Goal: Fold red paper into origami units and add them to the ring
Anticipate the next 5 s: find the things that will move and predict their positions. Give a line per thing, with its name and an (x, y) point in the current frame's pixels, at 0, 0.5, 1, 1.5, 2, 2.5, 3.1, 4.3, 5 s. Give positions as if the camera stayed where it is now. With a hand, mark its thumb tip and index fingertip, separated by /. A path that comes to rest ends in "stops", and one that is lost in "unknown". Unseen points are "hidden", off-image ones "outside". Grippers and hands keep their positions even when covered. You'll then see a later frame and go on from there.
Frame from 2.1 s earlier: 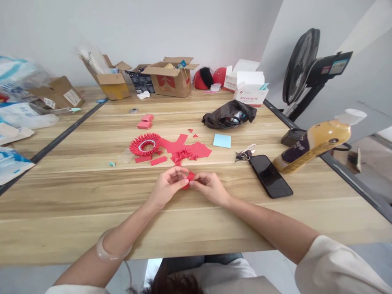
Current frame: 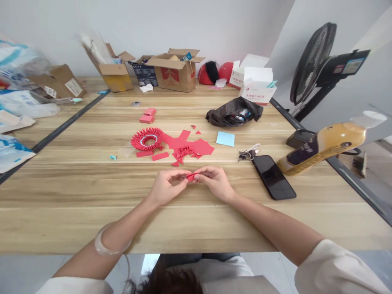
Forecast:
red paper strip: (191, 176) (192, 176) (192, 176) (192, 177) (191, 180) (191, 180) (191, 180) (185, 182) (184, 183)
left hand: (189, 180)/(193, 175) (189, 180)/(192, 178) (189, 180)/(192, 179) (189, 180)/(191, 180) (189, 176)/(191, 182) (192, 180)/(192, 179) (186, 182)/(191, 184) stops
right hand: (195, 177)/(194, 175) (195, 178)/(196, 177) (195, 178)/(196, 177) (196, 178)/(196, 179) (195, 179)/(196, 179) (192, 186)/(190, 179) (196, 176)/(196, 179) (195, 185)/(188, 183) (194, 190)/(185, 189)

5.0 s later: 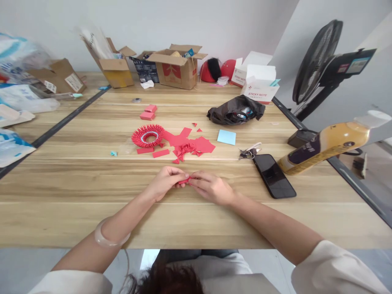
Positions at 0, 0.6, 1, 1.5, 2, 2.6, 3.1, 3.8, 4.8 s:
red paper strip: (185, 180) (191, 179) (196, 183) (189, 171) (191, 171) stops
right hand: (194, 187)/(186, 186) (193, 179)/(191, 183) (195, 175)/(194, 179) (197, 181)/(189, 178) (195, 174)/(196, 174) (196, 173)/(197, 175) (195, 172)/(196, 176) (194, 174)/(196, 180) (192, 176)/(192, 181)

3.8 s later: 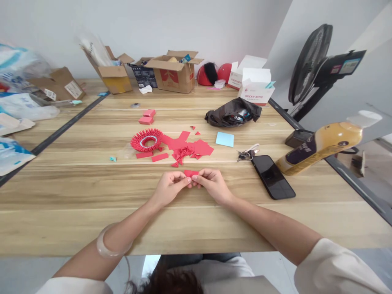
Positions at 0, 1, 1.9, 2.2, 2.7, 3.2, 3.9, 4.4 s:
left hand: (193, 179)/(191, 187) (188, 180)/(189, 181) (190, 176)/(189, 175) (190, 177)/(191, 176) (190, 178)/(191, 177) (191, 180)/(193, 180) (186, 173)/(185, 170) (189, 176)/(188, 173)
right hand: (192, 177)/(195, 183) (191, 179)/(191, 184) (198, 170)/(196, 175) (196, 173)/(196, 176) (195, 175)/(194, 177) (195, 176)/(195, 178) (196, 174)/(191, 175) (193, 178)/(190, 179)

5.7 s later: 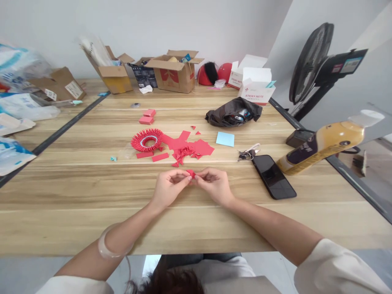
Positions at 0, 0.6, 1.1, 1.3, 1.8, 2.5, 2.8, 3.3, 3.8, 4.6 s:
right hand: (195, 178)/(195, 179) (197, 183)/(189, 185) (193, 178)/(190, 181) (193, 180)/(193, 183) (194, 177)/(193, 178) (195, 178)/(194, 178) (194, 179)/(194, 179) (194, 178)/(199, 181) (192, 179)/(194, 180) (194, 177)/(194, 179)

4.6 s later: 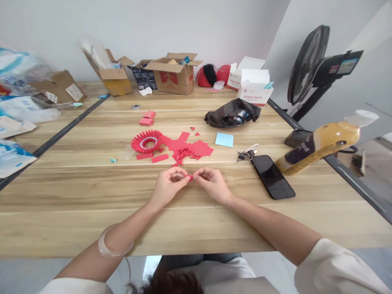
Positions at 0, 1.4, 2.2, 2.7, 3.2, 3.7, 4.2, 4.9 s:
red paper strip: (191, 177) (192, 178) (176, 161) hidden hidden hidden hidden hidden
red paper strip: (160, 158) (160, 158) (160, 158) (164, 164) (188, 175) (188, 178) stops
left hand: (191, 179)/(187, 178) (191, 182)/(190, 179) (175, 167)/(175, 167) (161, 163)/(163, 164) (192, 180)/(193, 180) (189, 179)/(189, 175) (190, 181)/(192, 187) (186, 179)/(188, 181)
right hand: (194, 177)/(194, 179) (194, 179)/(192, 181) (195, 179)/(196, 180) (198, 172)/(197, 172) (192, 180)/(189, 176) (193, 180)/(191, 182) (194, 180)/(193, 181) (193, 181)/(190, 182)

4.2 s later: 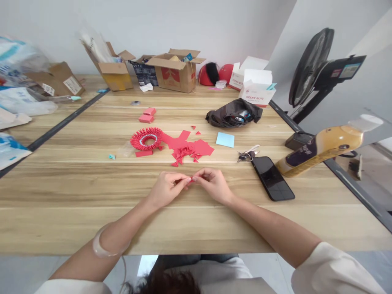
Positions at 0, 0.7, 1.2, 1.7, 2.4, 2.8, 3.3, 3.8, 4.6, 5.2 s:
left hand: (190, 181)/(191, 186) (186, 178)/(188, 180) (190, 180)/(193, 178) (190, 180)/(193, 179) (189, 179)/(191, 180) (190, 179)/(191, 181) (190, 177)/(191, 179) (191, 179)/(190, 175) (189, 178)/(190, 181) (190, 178)/(189, 182)
right hand: (194, 179)/(193, 181) (193, 180)/(189, 182) (193, 181)/(194, 177) (194, 180)/(197, 177) (196, 177)/(195, 177) (196, 176)/(195, 176) (195, 178)/(195, 177) (191, 186)/(189, 177) (195, 181)/(190, 180) (195, 188)/(185, 186)

